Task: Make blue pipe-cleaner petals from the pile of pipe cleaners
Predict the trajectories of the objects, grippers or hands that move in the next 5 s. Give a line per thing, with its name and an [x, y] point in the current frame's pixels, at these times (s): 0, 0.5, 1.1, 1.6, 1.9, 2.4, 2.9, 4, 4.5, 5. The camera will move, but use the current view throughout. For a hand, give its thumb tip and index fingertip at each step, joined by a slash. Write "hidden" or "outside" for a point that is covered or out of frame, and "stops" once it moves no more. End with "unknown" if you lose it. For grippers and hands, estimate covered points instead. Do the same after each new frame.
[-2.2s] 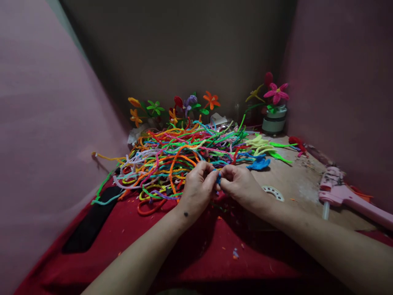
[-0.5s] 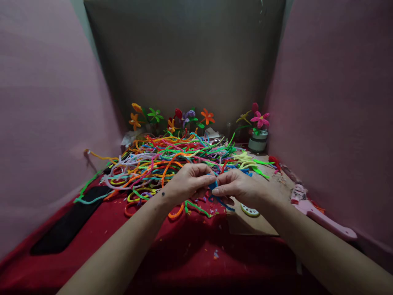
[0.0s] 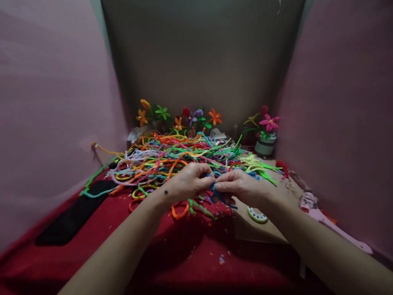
blue pipe-cleaner petal: [214, 188] [218, 184] [218, 187] [214, 194] [214, 195] [214, 198] [216, 194] [214, 192] [224, 177] [221, 180]
left hand: [216, 182]/[214, 186] [219, 178]/[221, 179] [219, 180]/[217, 181] [208, 187]/[211, 196] [215, 185]/[212, 191] [215, 192]/[212, 195] [219, 185]/[213, 190] [218, 185]/[213, 187] [216, 188]/[212, 195] [212, 173]/[208, 179]
right hand: [215, 189]/[219, 198] [217, 189]/[218, 197] [217, 191]/[223, 200] [214, 200]/[223, 207] [213, 200]/[222, 208] [213, 203]/[218, 212] [215, 192]/[219, 203] [213, 196]/[218, 207] [221, 181]/[223, 188] [218, 186]/[223, 194]

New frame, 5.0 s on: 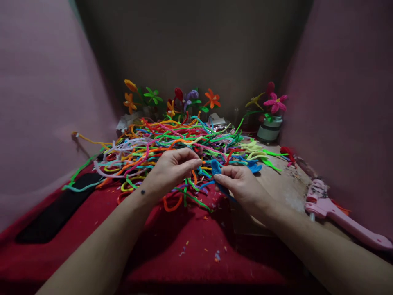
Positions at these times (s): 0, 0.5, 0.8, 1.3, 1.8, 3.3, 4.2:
blue pipe-cleaner petal: [216, 170] [213, 174] [212, 179] [211, 182] [212, 182] [226, 162] [222, 167]
left hand: [205, 163]/[201, 170] [217, 173]/[210, 181] [215, 167]/[212, 174] [209, 174]/[208, 177] [217, 174]/[206, 185] [230, 181]/[224, 183] [217, 171]/[210, 178]
right hand: [212, 177]/[219, 187] [210, 181]/[219, 193] [209, 184]/[219, 195] [209, 189]/[217, 198] [209, 187]/[217, 197] [222, 167]/[221, 170] [226, 160]/[220, 171]

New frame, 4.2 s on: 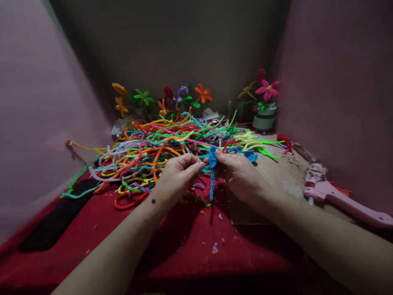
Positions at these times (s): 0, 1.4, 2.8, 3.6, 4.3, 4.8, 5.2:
left hand: [208, 164]/[202, 172] [213, 167]/[209, 175] [208, 164]/[207, 170] [208, 169]/[210, 168] [209, 171]/[206, 179] [204, 163]/[204, 166] [206, 170]/[213, 184]
right hand: [216, 152]/[211, 164] [212, 155]/[210, 159] [213, 153]/[217, 163] [210, 165]/[211, 170] [211, 168]/[208, 172] [210, 165]/[214, 169] [210, 165]/[209, 165]

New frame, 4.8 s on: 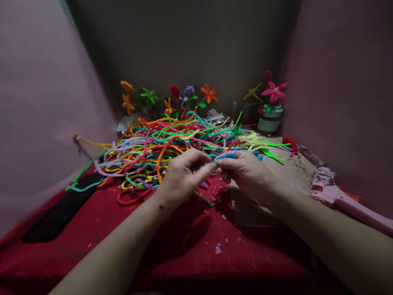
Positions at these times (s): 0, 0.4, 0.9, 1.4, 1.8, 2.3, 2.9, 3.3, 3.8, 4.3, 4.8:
blue pipe-cleaner petal: [222, 157] [218, 160] [223, 159] [222, 158] [218, 159] [220, 163] [218, 161] [206, 142] [253, 157] stops
left hand: [209, 160]/[210, 163] [211, 167]/[218, 182] [214, 168]/[209, 180] [203, 171]/[203, 175] [217, 168]/[215, 174] [219, 170]/[213, 182] [219, 170]/[215, 178] [210, 154]/[206, 158] [244, 146]/[242, 149] [242, 165]/[239, 163] [239, 161]/[240, 164]
right hand: [215, 162]/[220, 167] [216, 162]/[215, 162] [217, 163]/[215, 164] [218, 161]/[223, 165] [218, 155]/[222, 165] [219, 155]/[218, 165] [218, 157]/[217, 163] [201, 207]/[217, 211] [203, 223]/[221, 219] [204, 229]/[226, 223] [204, 227]/[224, 223]

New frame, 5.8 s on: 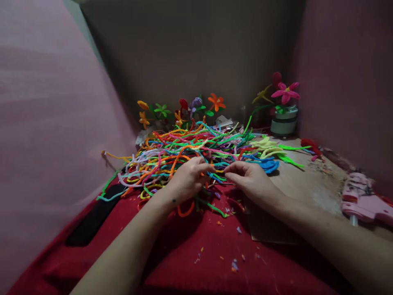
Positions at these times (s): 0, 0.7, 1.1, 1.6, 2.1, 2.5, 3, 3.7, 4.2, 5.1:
long blue pipe cleaner: hidden [223, 170] [229, 148] [231, 132] [223, 157] [217, 164] [216, 167] [216, 167] [205, 171] [206, 176]
left hand: [210, 176]/[216, 175] [222, 175]/[224, 177] [193, 162]/[196, 163] [197, 163]/[199, 162] [225, 183]/[230, 164] [210, 158]/[222, 160] [195, 150]/[199, 150] [212, 156]/[215, 160] [188, 146]/[192, 151] [192, 145]/[200, 147]
right hand: [225, 173]/[223, 175] [226, 171]/[225, 177] [261, 134]/[261, 138] [308, 99]/[321, 102] [266, 132]/[271, 132] [253, 134]/[247, 132] [238, 148]/[232, 147] [220, 180]/[218, 182] [218, 181]/[219, 182] [217, 192]/[224, 200]

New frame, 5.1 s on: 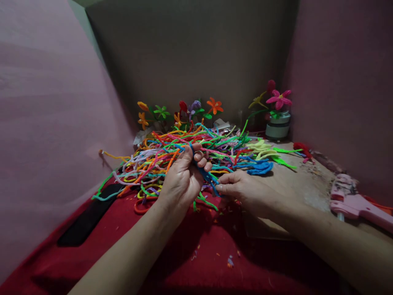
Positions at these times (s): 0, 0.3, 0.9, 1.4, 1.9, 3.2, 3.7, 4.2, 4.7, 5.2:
long blue pipe cleaner: [205, 175] [204, 175] [199, 159] [198, 155] [200, 154] [197, 154] [186, 148] [145, 136] [160, 143] [172, 145]
left hand: [192, 144]/[199, 146] [186, 142]/[194, 144] [224, 166]/[224, 157] [218, 164]/[219, 166] [218, 164]/[220, 167] [217, 163]/[216, 172] [207, 156]/[206, 164] [174, 148]/[170, 156] [184, 151]/[180, 159] [188, 152]/[183, 160]
right hand: [214, 190]/[221, 198] [214, 184]/[215, 194] [221, 170]/[226, 177] [222, 175]/[220, 177] [219, 182]/[223, 183] [234, 150]/[228, 153] [218, 154]/[215, 161] [169, 150]/[182, 162] [183, 158]/[186, 165] [186, 158]/[189, 163]

